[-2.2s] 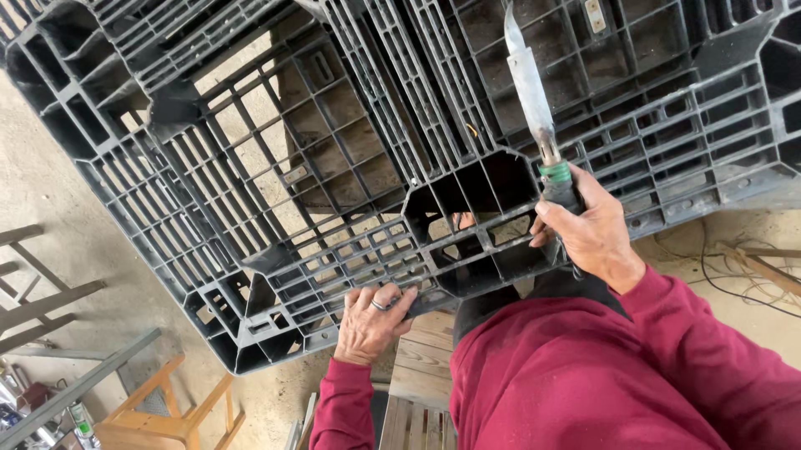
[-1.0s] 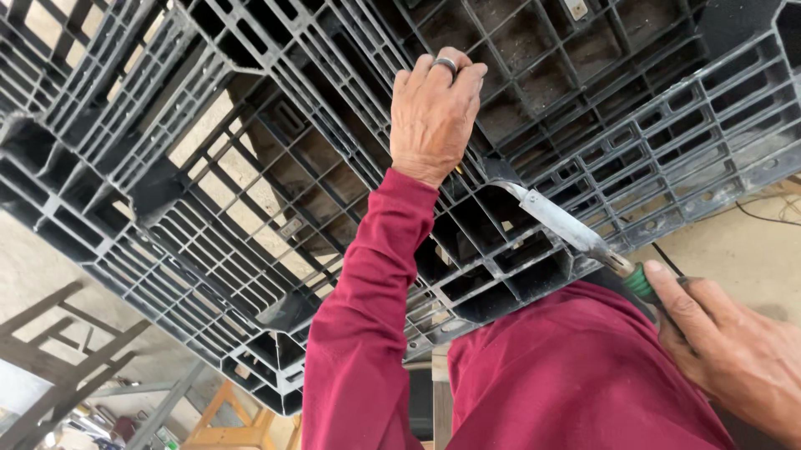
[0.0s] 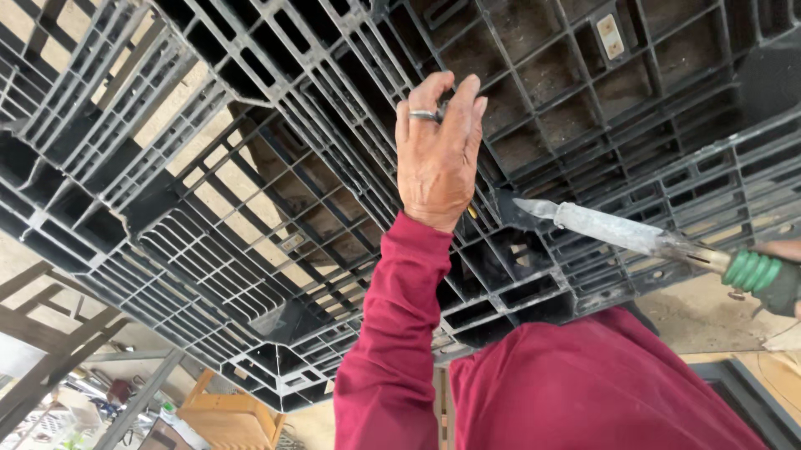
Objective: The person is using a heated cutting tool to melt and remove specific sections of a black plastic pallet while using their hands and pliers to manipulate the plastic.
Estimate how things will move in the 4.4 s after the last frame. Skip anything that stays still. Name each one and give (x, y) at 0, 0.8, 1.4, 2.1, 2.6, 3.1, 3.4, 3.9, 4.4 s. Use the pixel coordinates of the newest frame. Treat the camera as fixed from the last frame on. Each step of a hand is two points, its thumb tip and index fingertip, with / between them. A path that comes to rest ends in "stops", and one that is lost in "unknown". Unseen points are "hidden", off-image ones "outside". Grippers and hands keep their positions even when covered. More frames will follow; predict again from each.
green-handled hot knife: (676, 246) (631, 239) (617, 232) (633, 222) (641, 198) (616, 194) (606, 195) (607, 200) (591, 204)
left hand: (482, 104)/(474, 77) (479, 109)/(466, 84) (475, 114)/(462, 89) (469, 116)/(457, 93) (468, 115)/(454, 93) (480, 112)/(468, 92) stops
right hand: (729, 320)/(723, 254) (697, 308)/(683, 232) (710, 252)/(653, 232) (705, 239)/(668, 219) (740, 198)/(685, 165) (682, 181)/(663, 177) (654, 182)/(652, 187) (661, 204)/(660, 201) (636, 209)/(639, 213)

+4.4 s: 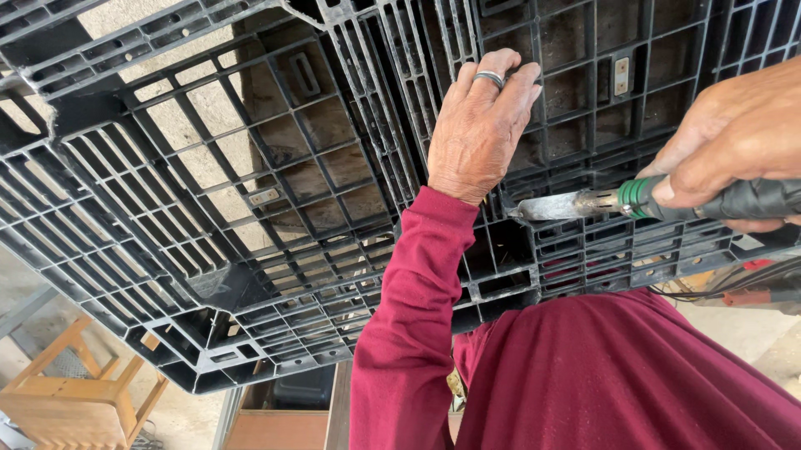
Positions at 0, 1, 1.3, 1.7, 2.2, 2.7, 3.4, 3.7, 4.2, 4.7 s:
green-handled hot knife: (611, 201) (617, 268) (605, 274) (607, 264) (590, 241) (597, 270) (573, 276) (604, 264) (601, 255) (673, 251)
small crumpled gray wad: hidden hidden hidden hidden hidden (502, 60) (471, 128) (545, 200) (593, 218) (638, 236)
left hand: (543, 82)/(538, 54) (526, 89)/(519, 63) (526, 92)/(518, 66) (520, 92)/(512, 64) (523, 82)/(517, 54) (528, 59)/(522, 31) (467, 93)/(464, 60) (525, 206)/(539, 169) (524, 221)/(538, 203) (638, 240)/(654, 217)
right hand: (657, 211)/(651, 218) (688, 294)/(638, 306) (677, 291)/(619, 307) (680, 297)/(636, 276) (679, 295)/(634, 241) (638, 337)/(631, 275) (575, 339)/(601, 283) (602, 328)/(634, 281) (590, 325)/(619, 271) (639, 312)/(668, 274)

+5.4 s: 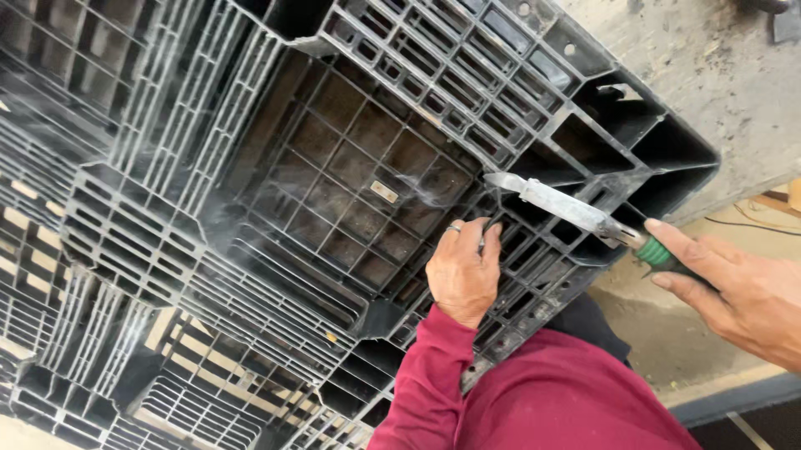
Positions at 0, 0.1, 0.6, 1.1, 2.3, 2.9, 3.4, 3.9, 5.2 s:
green-handled hot knife: (613, 230) (609, 232) (586, 249) (596, 261) (671, 273) (668, 269) (665, 268) (667, 266) (629, 269)
left hand: (497, 226)/(488, 223) (490, 230)/(481, 225) (473, 246)/(467, 240) (474, 232)/(461, 229) (468, 234)/(454, 230) (469, 236)/(454, 233) (468, 236)/(453, 233) stops
right hand: (660, 285)/(654, 225) (653, 284)/(647, 221) (640, 304)/(625, 236) (659, 325)/(659, 291) (730, 305)/(731, 338) (714, 284)/(703, 316) (711, 283)/(703, 336) (712, 287)/(713, 336) (679, 287)/(684, 329)

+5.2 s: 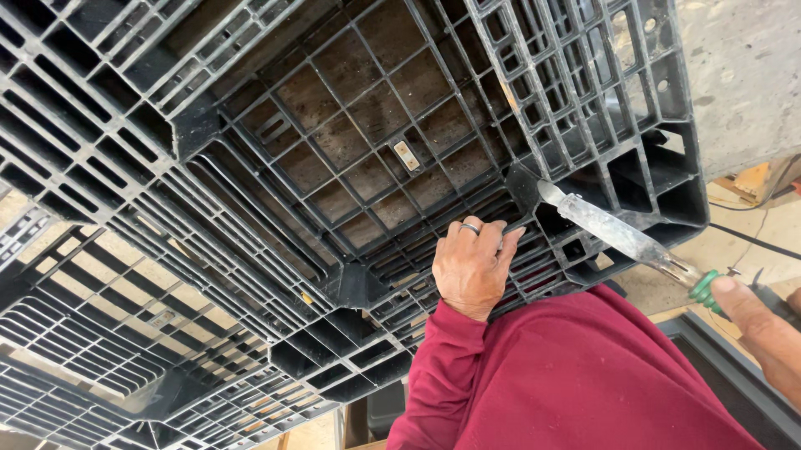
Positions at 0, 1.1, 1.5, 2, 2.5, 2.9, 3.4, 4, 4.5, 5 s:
green-handled hot knife: (670, 265) (607, 287) (618, 272) (637, 278) (683, 268) (726, 259) (794, 264) outside (677, 165) (646, 167)
small crumpled gray wad: hidden (450, 208) (475, 209) (534, 223) (543, 223) (544, 233) (618, 272) (657, 261) (629, 305) (600, 295)
left hand: (519, 230)/(503, 225) (466, 193)/(460, 175) (477, 212)/(461, 171) (546, 229)/(524, 199) (553, 222)/(541, 214) (549, 240)/(543, 228) (622, 269)/(625, 257) (673, 265)/(680, 247) (624, 280)/(615, 272) (599, 267)/(594, 272)
right hand: (724, 290)/(716, 327) (652, 339)/(643, 339) (659, 321)/(643, 317) (676, 332)/(642, 308) (702, 338)/(675, 301) (715, 326)/(702, 315) (764, 331)/(751, 294) (796, 249)/(792, 225) (731, 220)/(707, 201) (695, 214)/(673, 196)

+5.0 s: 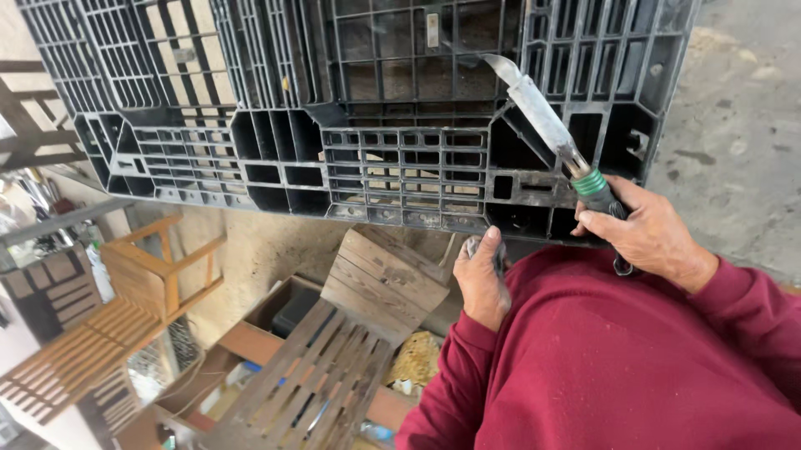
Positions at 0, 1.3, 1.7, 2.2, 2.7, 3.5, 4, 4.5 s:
green-handled hot knife: (572, 160) (636, 65) (616, 141) (681, 29) outside (611, 170) (591, 171) (712, 212)
black plastic pallet: (338, 106) (318, 32) (332, 8) outside outside (380, 13) (377, 19) (350, 0)
small crumpled gray wad: (483, 252) (598, 169) (539, 211) (477, 254) hidden hidden hidden (572, 105)
left hand: (495, 227)/(490, 233) (598, 173)/(586, 136) (575, 228)/(567, 187) (489, 269)/(483, 246) (696, 103)/(681, 63) (597, 245)/(601, 226) (562, 252)/(563, 235) (588, 105)/(581, 90)
right hand: (583, 215)/(578, 198) (631, 139)/(640, 115) (619, 198)/(629, 165) (677, 115)/(702, 65) (699, 62)/(733, 5) (625, 219)/(642, 188) (588, 228)/(609, 201) (669, 275)/(670, 267)

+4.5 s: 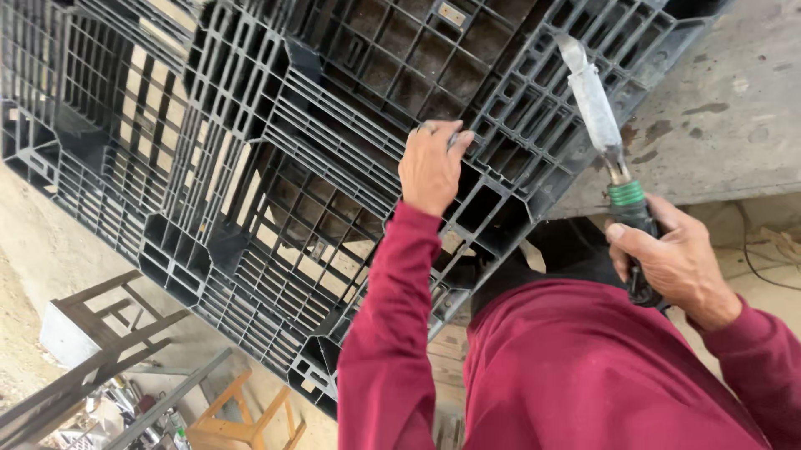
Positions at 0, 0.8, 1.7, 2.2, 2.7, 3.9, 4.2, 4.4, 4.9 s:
green-handled hot knife: (615, 162) (586, 208) (555, 218) (534, 237) (518, 210) (515, 211) (518, 210) (518, 210) (525, 207)
small crumpled gray wad: (453, 138) (464, 99) (455, 93) (452, 91) (451, 90) (456, 97) (457, 98) (455, 96) (451, 95)
left hand: (462, 132)/(455, 124) (485, 106)/(474, 120) (478, 99)/(477, 113) (474, 93)/(470, 106) (470, 94)/(468, 106) (474, 110)/(476, 108) (473, 112)/(477, 106) (471, 110)/(474, 106) (467, 107)/(470, 106)
right hand: (613, 230)/(614, 223) (602, 272)/(611, 229) (572, 273)/(584, 226) (571, 283)/(558, 273) (562, 246)/(538, 292) (559, 244)/(510, 252) (560, 238)/(510, 247) (562, 238)/(513, 248) (570, 231)/(524, 244)

